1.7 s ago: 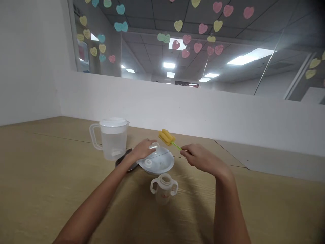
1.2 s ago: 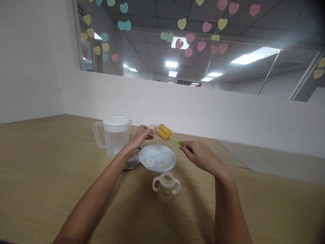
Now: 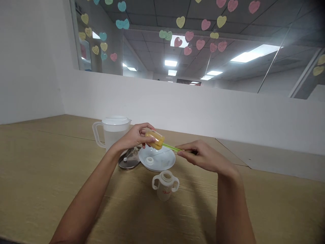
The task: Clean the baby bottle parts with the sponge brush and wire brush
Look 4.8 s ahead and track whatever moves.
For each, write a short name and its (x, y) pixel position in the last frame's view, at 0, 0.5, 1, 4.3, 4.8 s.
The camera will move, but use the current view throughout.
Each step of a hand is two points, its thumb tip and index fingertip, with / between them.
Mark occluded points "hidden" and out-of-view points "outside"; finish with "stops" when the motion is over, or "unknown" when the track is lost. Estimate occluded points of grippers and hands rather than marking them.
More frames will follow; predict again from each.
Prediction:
clear bottle cap: (152, 138) (156, 138) (154, 138) (131, 155) (131, 155)
left hand: (157, 140)/(156, 134) (158, 134)/(158, 137) (157, 145)/(155, 136) (154, 155)/(154, 152) (163, 164)/(166, 163)
right hand: (180, 153)/(178, 162) (179, 150)/(182, 161) (180, 149)/(189, 157) (177, 148)/(179, 158) (178, 147)/(179, 157)

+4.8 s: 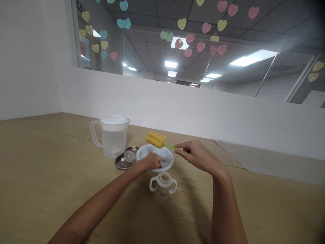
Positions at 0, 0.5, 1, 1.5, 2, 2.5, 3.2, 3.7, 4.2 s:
yellow sponge brush with green handle: (163, 143) (175, 143) (169, 140) (168, 145) (167, 144) (166, 146) (163, 151) (163, 153) (165, 153)
clear silicone bottle nipple: (162, 163) (157, 140) (157, 134) (156, 139) (159, 137) (159, 138) (154, 144) (153, 145) (160, 149)
left hand: (161, 166)/(164, 165) (155, 138)/(155, 139) (156, 135)/(157, 133) (155, 139)/(159, 138) (155, 138)/(160, 137) (156, 138)/(156, 137) (155, 139)/(148, 145) (156, 138)/(145, 148) (159, 147)/(156, 148)
right hand: (176, 149)/(178, 159) (183, 148)/(186, 157) (179, 147)/(190, 155) (180, 151)/(189, 157) (179, 150)/(186, 157) (175, 151)/(183, 161) (173, 156)/(172, 161) (173, 157)/(173, 161) (175, 157)/(176, 164)

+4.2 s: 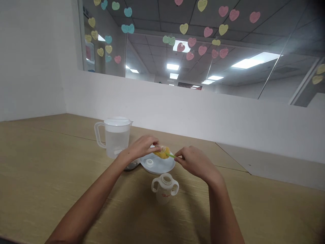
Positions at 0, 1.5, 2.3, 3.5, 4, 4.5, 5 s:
yellow sponge brush with green handle: (168, 154) (162, 153) (163, 151) (165, 149) (166, 148) (173, 145) (170, 138)
clear silicone bottle nipple: (163, 149) (153, 141) (129, 162) hidden hidden hidden hidden
white bottle collar ring: (150, 162) (150, 162) (150, 162) (150, 162) (153, 162) (154, 146) (156, 131)
left hand: (161, 148)/(158, 149) (155, 138)/(142, 146) (130, 164)/(131, 160) (154, 160)/(153, 156) (152, 166)/(151, 160) (153, 149)/(151, 148) (156, 137)/(154, 134)
right hand: (177, 158)/(178, 165) (174, 158)/(179, 168) (175, 157)/(178, 167) (178, 155)/(183, 166) (177, 154)/(186, 166) (184, 152)/(192, 163) (182, 149)/(189, 158)

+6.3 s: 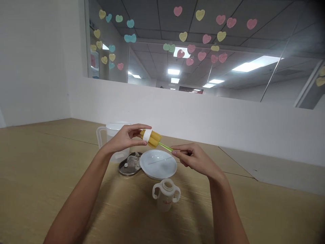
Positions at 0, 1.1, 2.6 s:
yellow sponge brush with green handle: (159, 142) (159, 144) (168, 141)
white bottle collar ring: (147, 136) (148, 138) (129, 166)
left hand: (147, 144)/(152, 130) (150, 137)/(150, 141) (132, 169)/(131, 164)
right hand: (174, 152)/(166, 153) (174, 153)/(171, 161) (182, 150)/(183, 159)

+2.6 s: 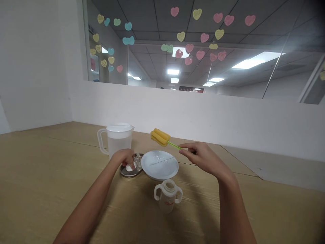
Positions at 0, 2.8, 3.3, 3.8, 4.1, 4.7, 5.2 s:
yellow sponge brush with green handle: (168, 142) (175, 137) (175, 135) (181, 136) (182, 137) (179, 140) (182, 135)
baby bottle with two handles: (168, 196) (168, 196) (168, 196) (168, 196) (168, 196) (169, 193) (161, 160)
right hand: (182, 150)/(184, 159) (189, 146)/(185, 152) (191, 144)/(185, 146) (195, 146)/(190, 152) (194, 146)/(193, 154) (191, 147)/(187, 152) (195, 144)/(191, 149)

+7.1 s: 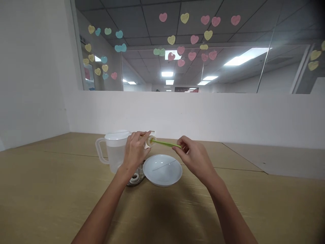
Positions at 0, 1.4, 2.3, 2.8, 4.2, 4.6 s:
yellow sponge brush with green handle: (160, 143) (172, 145) (196, 137) (205, 139) (196, 151) (190, 148)
baby bottle with two handles: (148, 140) (162, 146) (151, 146) (154, 147) (162, 150) (164, 144)
left hand: (148, 145)/(152, 132) (162, 154)/(167, 139) (151, 150)/(155, 140) (158, 155)/(165, 154) (164, 156)/(168, 142) (161, 152)/(168, 139)
right hand: (174, 147)/(180, 151) (176, 147)/(171, 143) (230, 125)/(223, 138) (237, 124)/(236, 145) (238, 138)/(220, 144) (222, 142)/(210, 143)

